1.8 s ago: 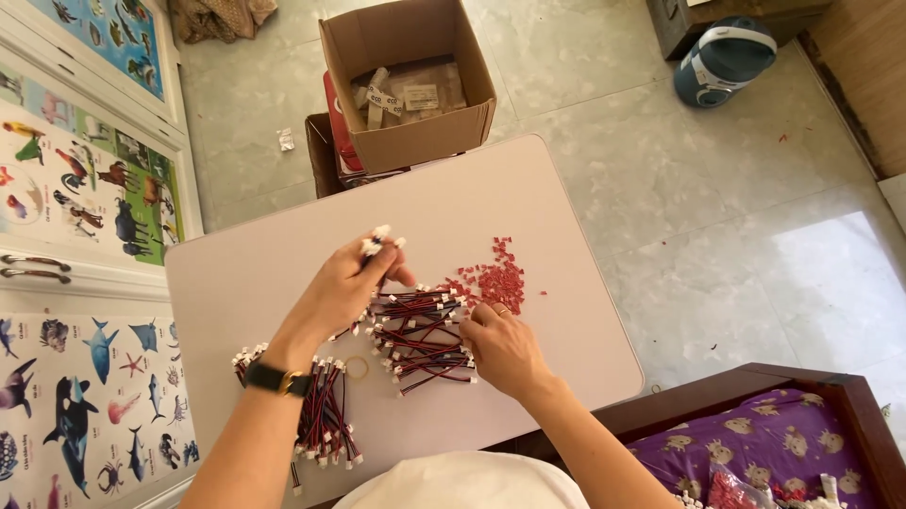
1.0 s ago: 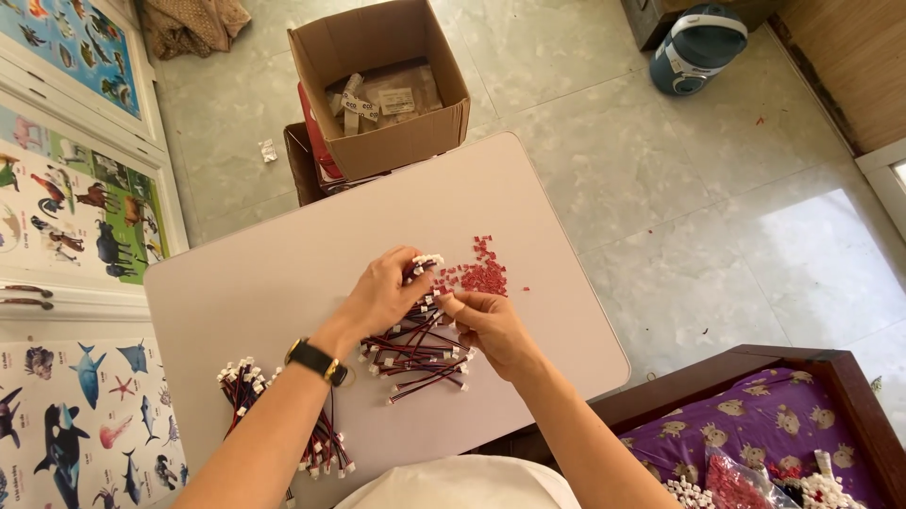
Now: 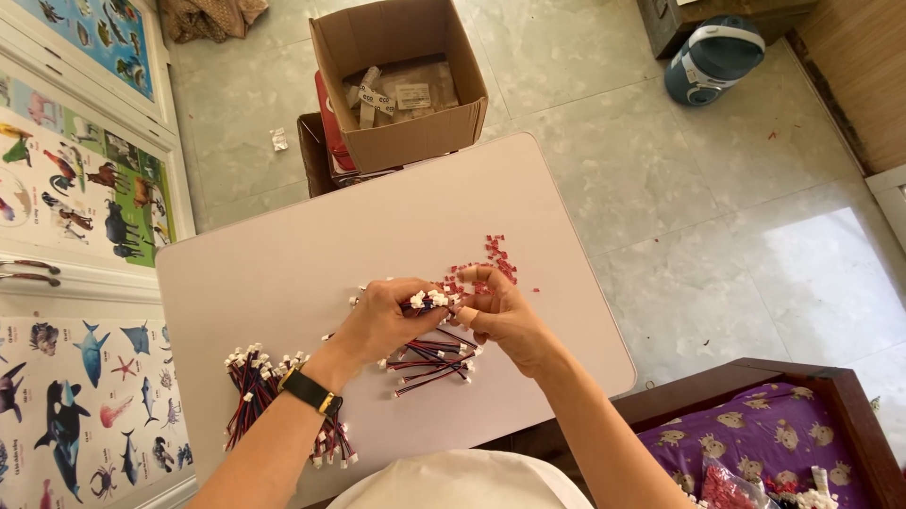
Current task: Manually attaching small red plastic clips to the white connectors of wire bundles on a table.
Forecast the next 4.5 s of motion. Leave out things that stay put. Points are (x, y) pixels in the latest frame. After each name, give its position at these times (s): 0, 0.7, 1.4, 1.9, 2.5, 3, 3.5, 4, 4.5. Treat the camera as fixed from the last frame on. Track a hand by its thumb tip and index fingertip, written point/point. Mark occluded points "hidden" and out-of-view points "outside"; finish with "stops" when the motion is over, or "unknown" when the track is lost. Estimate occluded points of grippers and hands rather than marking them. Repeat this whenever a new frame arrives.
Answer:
bundle of wires with white connectors: (422, 304) (417, 305) (366, 258) (430, 252) (427, 258) (422, 272) (430, 273) (434, 284) (410, 274)
left hand: (445, 315)/(444, 305) (442, 311)/(443, 309) (385, 261)/(394, 280) (435, 265)/(427, 256) (438, 266)/(436, 270) (458, 281)/(453, 281) (455, 288)/(455, 280) (454, 282)/(462, 279) (444, 293)/(444, 292)
right hand: (456, 312)/(459, 276) (451, 297)/(448, 310) (441, 294)/(431, 282) (457, 322)/(452, 315) (451, 277)/(450, 281) (468, 275)/(466, 275) (467, 276)/(474, 246) (466, 270)/(458, 278) (456, 274)/(451, 285)

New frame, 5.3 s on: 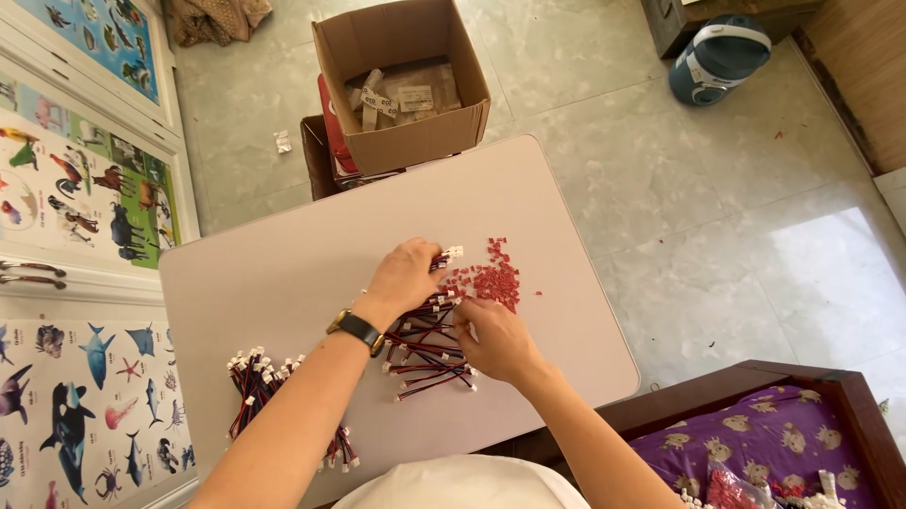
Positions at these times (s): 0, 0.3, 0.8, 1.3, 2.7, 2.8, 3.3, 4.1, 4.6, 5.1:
bundle of wires with white connectors: (440, 260) (458, 261) (421, 283) (423, 306) (410, 298) (393, 294) (383, 316) (413, 273) (454, 250) (398, 273)
left hand: (442, 275)/(438, 266) (455, 272)/(449, 265) (444, 304)/(439, 305) (441, 326)/(442, 317) (433, 315)/(427, 322) (401, 309)/(403, 320) (406, 334)/(382, 349) (424, 282)/(418, 286) (449, 264)/(439, 260) (429, 293)/(428, 291)
right hand: (462, 335)/(461, 327) (466, 316)/(459, 308) (457, 310)/(455, 296) (453, 313)/(451, 314) (438, 309)/(434, 312) (429, 337)/(441, 335) (404, 354)/(407, 360) (444, 344)/(434, 340) (444, 341)/(439, 333) (446, 340)/(441, 330)

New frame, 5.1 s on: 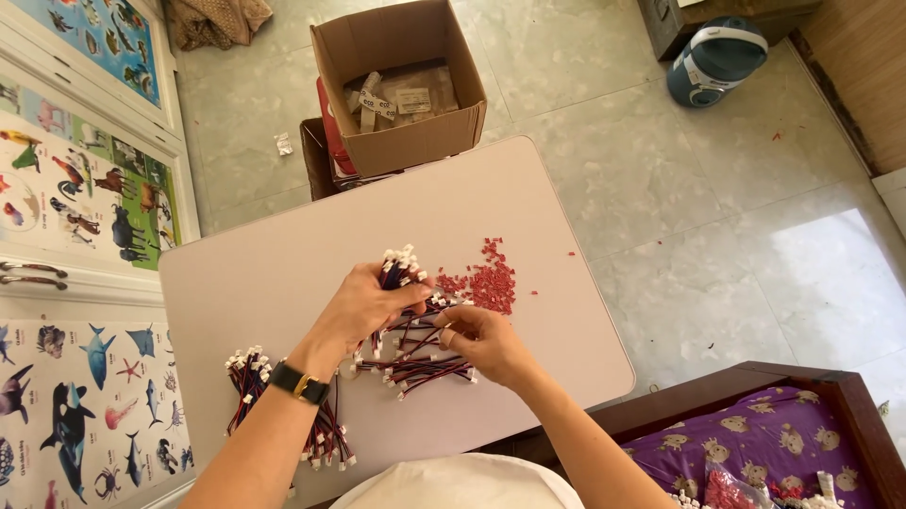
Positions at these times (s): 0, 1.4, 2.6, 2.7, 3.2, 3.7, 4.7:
bundle of wires with white connectors: (396, 271) (414, 300) (473, 256) (466, 257) (431, 286) (429, 292) (405, 295)
left hand: (427, 291)/(427, 289) (446, 315)/(436, 329) (469, 266)/(465, 257) (470, 271)/(466, 260) (461, 301)/(454, 302) (451, 305)/(456, 297) (447, 315)/(437, 314)
right hand: (445, 339)/(440, 329) (458, 306)/(454, 309) (473, 301)/(469, 297) (481, 291)/(474, 291) (467, 292)/(460, 296) (464, 295)/(456, 295) (449, 305)/(446, 304)

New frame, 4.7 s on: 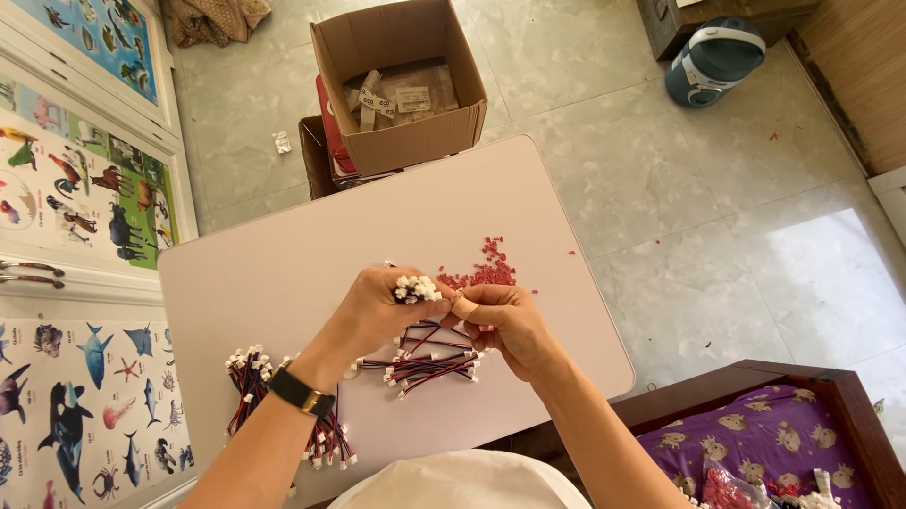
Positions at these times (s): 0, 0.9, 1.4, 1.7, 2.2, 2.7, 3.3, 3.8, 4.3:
bundle of wires with white connectors: (412, 291) (432, 247) (441, 257) (398, 283) (424, 315) (425, 320) (423, 287) (392, 249) (488, 254)
left hand: (453, 311)/(443, 310) (437, 264)/(430, 257) (457, 273)/(444, 271) (429, 301)/(433, 295) (446, 326)/(448, 310) (453, 316)/(461, 314) (461, 314)/(456, 308) (411, 258)/(413, 272) (476, 261)/(481, 253)
right hand: (454, 301)/(451, 301) (459, 334)/(456, 326) (465, 314)/(459, 306) (453, 315)/(456, 315) (463, 316)/(475, 293) (462, 305)/(457, 309) (455, 302)/(454, 307) (459, 297)/(464, 294) (481, 309)/(476, 302)

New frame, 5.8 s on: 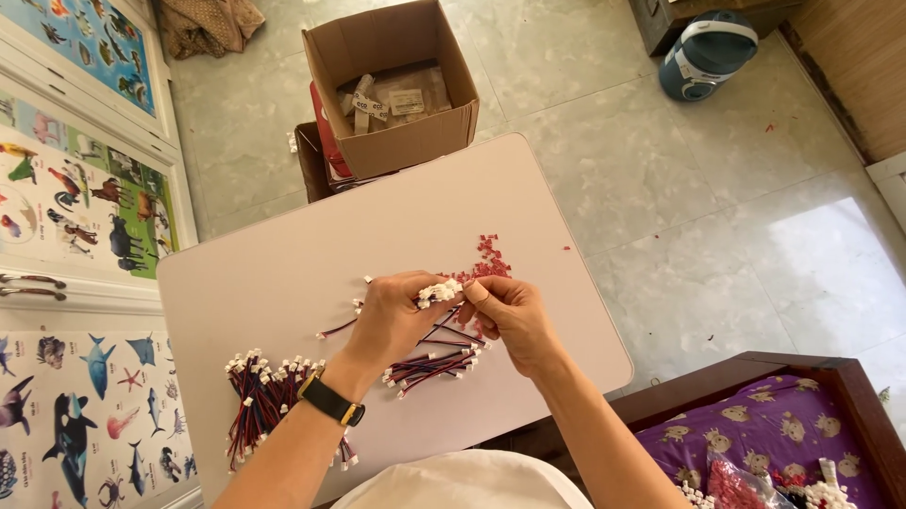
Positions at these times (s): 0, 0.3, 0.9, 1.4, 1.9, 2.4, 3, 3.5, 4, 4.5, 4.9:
bundle of wires with white connectors: (433, 296) (437, 299) (436, 282) (567, 230) (539, 233) (443, 312) (439, 330) (426, 302) (421, 281) (547, 279) (465, 269)
red and black wire with white connectors: hidden hidden hidden hidden hidden hidden hidden hidden (439, 352) (448, 341) (455, 332)
left hand: (455, 299)/(457, 292) (447, 304)/(460, 295) (449, 298)/(447, 313) (557, 241)/(554, 235) (540, 246)/(534, 243) (470, 328)/(462, 328) (470, 328)/(470, 334) (463, 325)/(462, 328) (441, 288)/(441, 303) (528, 281)/(531, 279) (488, 291)/(470, 285)
right hand: (470, 282)/(461, 291) (466, 279)/(459, 291) (494, 306)/(491, 318) (493, 348)/(487, 336) (491, 338)/(490, 334) (479, 327)/(482, 318) (482, 318)/(476, 323) (471, 312)/(467, 318) (473, 349)/(475, 342) (472, 358)/(480, 363) (484, 329)/(480, 328)

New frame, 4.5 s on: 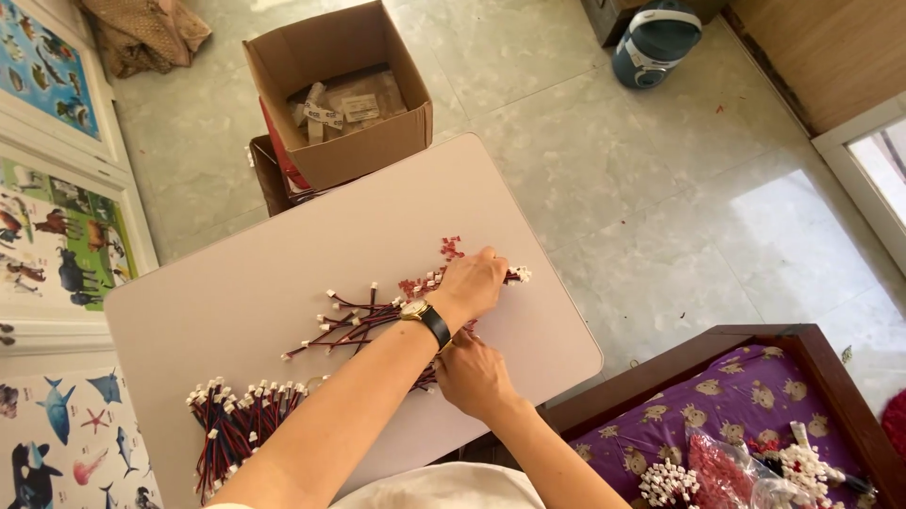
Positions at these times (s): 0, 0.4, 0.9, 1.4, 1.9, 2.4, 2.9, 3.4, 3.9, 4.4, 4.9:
bundle of wires with white connectors: (510, 276) (418, 276) (393, 329) (390, 331) (387, 308) (412, 318) (408, 319) (388, 326) (401, 332) (392, 327) (390, 331)
red and black wire with white connectors: (413, 350) (419, 340) (402, 373) (407, 370) (406, 369) hidden hidden hidden hidden hidden hidden
left hand: (492, 280)/(495, 277) (443, 296)/(426, 291) (413, 343)/(410, 331) (419, 335)/(412, 341) (423, 323)/(410, 330) (418, 334)/(405, 329) (424, 338)/(414, 334) (430, 332)/(397, 358) (415, 346)/(394, 360) (410, 337)/(406, 345) (408, 339)/(403, 346)
right hand: (441, 363)/(450, 367) (447, 333)/(444, 332) (424, 319)/(433, 308) (435, 315)/(426, 328) (420, 315)/(419, 329) (440, 367)/(442, 362) (437, 349)/(431, 345) (435, 332)/(429, 327) (427, 334)/(427, 339) (428, 323)/(422, 329) (424, 320)/(420, 327)

